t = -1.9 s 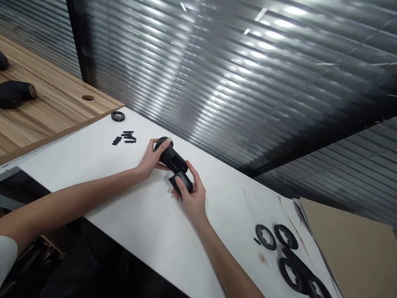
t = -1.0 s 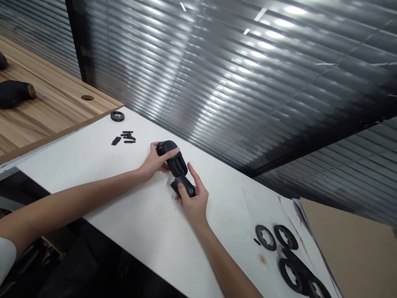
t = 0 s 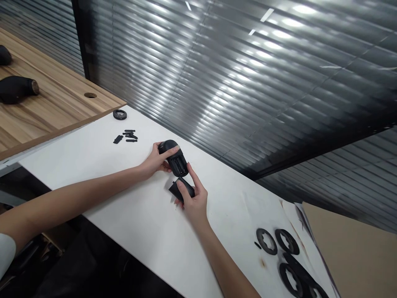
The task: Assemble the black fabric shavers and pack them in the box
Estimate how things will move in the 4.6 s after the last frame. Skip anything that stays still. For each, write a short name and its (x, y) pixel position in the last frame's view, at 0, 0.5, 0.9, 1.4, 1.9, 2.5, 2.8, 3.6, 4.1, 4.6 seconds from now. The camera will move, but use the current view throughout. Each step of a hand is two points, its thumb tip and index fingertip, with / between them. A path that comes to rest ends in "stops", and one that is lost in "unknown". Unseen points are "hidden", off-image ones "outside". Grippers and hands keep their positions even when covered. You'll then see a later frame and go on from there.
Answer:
black fabric shaver: (174, 158) (174, 158) (174, 158) (173, 158) (173, 158) (174, 159) (175, 163) (177, 165) stops
black battery cover: (182, 190) (183, 189) (183, 190) (178, 192) (178, 192) (186, 181) (183, 183) stops
left hand: (180, 147)/(166, 146) (180, 146)/(166, 145) (179, 147)/(166, 146) (179, 148)/(166, 145) (179, 149)/(167, 145) (179, 147)/(165, 146) (181, 150)/(168, 146) (184, 152)/(171, 146) stops
right hand: (178, 178)/(186, 164) (179, 177)/(185, 165) (179, 178)/(183, 165) (174, 181)/(181, 163) (173, 182)/(180, 164) (188, 173)/(189, 163) (184, 174)/(181, 166) stops

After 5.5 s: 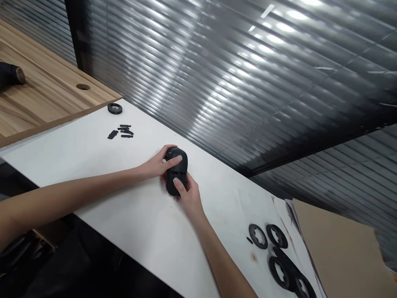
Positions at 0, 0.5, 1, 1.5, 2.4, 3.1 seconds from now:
left hand: (184, 155)/(177, 148) (182, 151)/(180, 147) (184, 158)/(178, 152) (183, 163)/(173, 155) (184, 162)/(176, 153) (185, 167)/(179, 155)
right hand: (172, 175)/(173, 177) (181, 173)/(174, 176) (187, 176)/(172, 177) (189, 175)/(174, 181) (175, 174)/(177, 179) (173, 174)/(177, 175)

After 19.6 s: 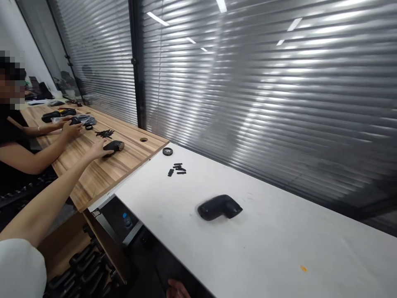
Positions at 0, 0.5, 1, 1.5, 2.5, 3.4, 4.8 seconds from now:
black fabric shaver: (113, 147) (125, 152) (208, 236) (261, 252) (246, 229) (241, 222) (240, 240)
black plastic ring: outside outside outside outside outside (276, 226) (272, 240)
left hand: (118, 146)/(109, 139) (132, 155)/(124, 153) (225, 261)/(208, 237) (272, 280)/(264, 248) (246, 223)/(239, 210) (257, 218)/(255, 214) (253, 220)/(257, 254)

